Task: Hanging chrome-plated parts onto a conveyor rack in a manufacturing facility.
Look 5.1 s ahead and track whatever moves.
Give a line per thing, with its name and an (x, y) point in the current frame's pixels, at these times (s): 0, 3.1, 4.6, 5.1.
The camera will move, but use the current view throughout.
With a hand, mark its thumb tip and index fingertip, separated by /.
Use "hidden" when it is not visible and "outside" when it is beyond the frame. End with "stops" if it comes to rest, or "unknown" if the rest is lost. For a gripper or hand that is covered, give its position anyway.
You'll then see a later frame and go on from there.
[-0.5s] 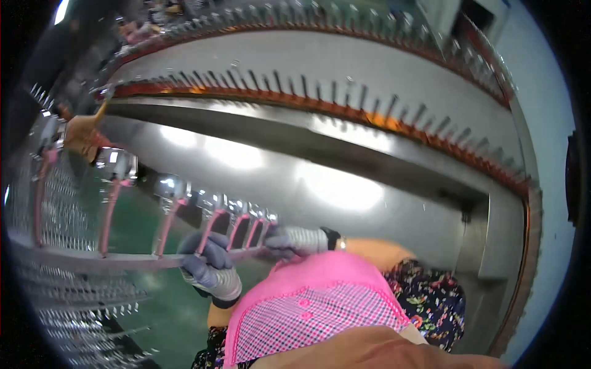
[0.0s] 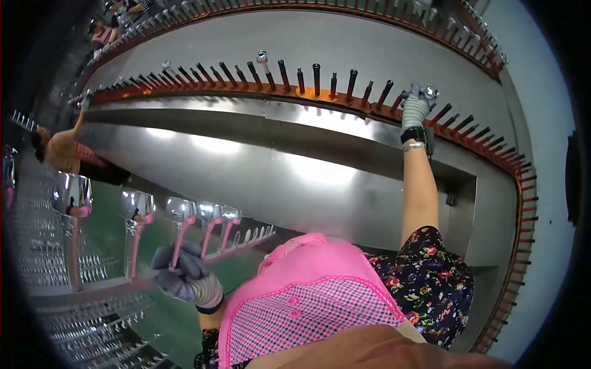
long metal plating rack: (139, 282) (175, 239) (143, 276) (135, 278)
chrome-plated handle part: (428, 94) (250, 67) hidden hidden
chrome-plated handle part: (229, 223) (390, 87) stops
chrome-plated handle part: (209, 221) (245, 208) (281, 54) (281, 54)
chrome-plated handle part: (179, 220) (211, 216) (239, 262) (318, 154)
chrome-plated handle part: (136, 218) (185, 194) (227, 253) (220, 273)
chrome-plated handle part: (72, 212) (156, 148) (212, 233) (215, 239)
chrome-plated handle part: hidden (92, 99) (184, 224) (185, 228)
left hand: (159, 278)/(165, 244) (225, 250)/(232, 229) (164, 274)/(165, 240) (162, 278)/(165, 241)
right hand: (406, 92)/(404, 97) (275, 206)/(266, 195) (346, 146)/(348, 142) (310, 167)/(303, 166)

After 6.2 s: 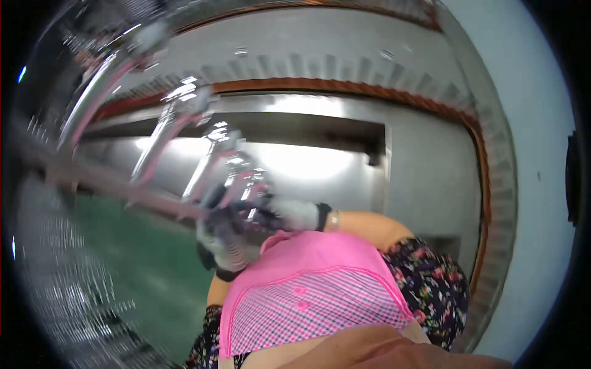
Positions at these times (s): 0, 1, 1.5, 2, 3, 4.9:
long metal plating rack: (143, 196) (178, 189) (163, 206) (171, 218) (170, 221) (211, 181)
chrome-plated handle part: (251, 187) (445, 111) stops
chrome-plated handle part: (235, 172) (259, 184) (259, 193) (260, 202) (216, 96) (216, 96)
chrome-plated handle part: (214, 151) (250, 168) (285, 198) (248, 196) (247, 193) (359, 78)
chrome-plated handle part: (177, 113) (235, 147) (279, 188) (230, 188) (239, 177) (265, 184)
chrome-plated handle part: (122, 63) (202, 140) (234, 217) (235, 177) (209, 201) (247, 204)
chrome-plated handle part: hidden hidden (232, 167) (193, 159) (191, 176) (244, 169)
chrome-plated handle part: hidden hidden (191, 113) (131, 126) (133, 170) (229, 131)
left hand: (216, 209)/(222, 186) (226, 201)/(228, 187) (248, 243)/(250, 230) (192, 221)/(207, 182) (196, 228)/(200, 200) (232, 214)/(238, 195)
right hand: (257, 199)/(247, 207) (408, 121)/(399, 121) (263, 233)/(264, 239) (255, 209)/(260, 222) (439, 126)/(436, 128) (288, 211)/(277, 205)

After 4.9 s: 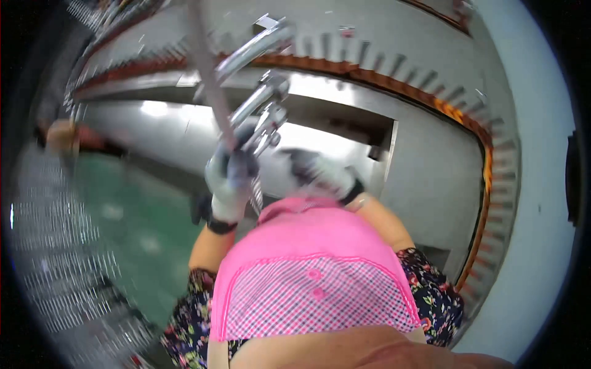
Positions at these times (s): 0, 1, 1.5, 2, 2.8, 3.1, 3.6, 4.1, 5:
long metal plating rack: (217, 101) (166, 136) (219, 110) (173, 86) (185, 115) (209, 87) (150, 91) (188, 99) (179, 75)
chrome-plated handle part: (268, 142) (512, 126) (426, 54) stops
chrome-plated handle part: (268, 123) (241, 132) (267, 128) (368, 89) (447, 64) stops
chrome-plated handle part: (263, 95) (252, 94) (249, 104) (282, 80) (233, 117) (306, 93) (487, 170) (509, 149) (509, 149)
chrome-plated handle part: (259, 44) (199, 74) (263, 55) (233, 50) (229, 84) (265, 73) (207, 65) (242, 87) (461, 144)
left hand: (234, 148)/(246, 130) (209, 156)/(218, 137) (233, 153)/(247, 137) (219, 141)/(231, 124) (218, 163)/(225, 150) (214, 149)/(240, 149) (201, 162)/(201, 126) (212, 159)/(223, 144) (220, 152)/(228, 137)
right hand: (297, 169)/(285, 160) (505, 119)/(502, 125) (361, 137)/(355, 129) (366, 99)/(356, 102) (465, 113)/(458, 115) (276, 112)/(253, 124) (485, 159)/(477, 157) (469, 132)/(462, 129) (456, 131)/(449, 132)

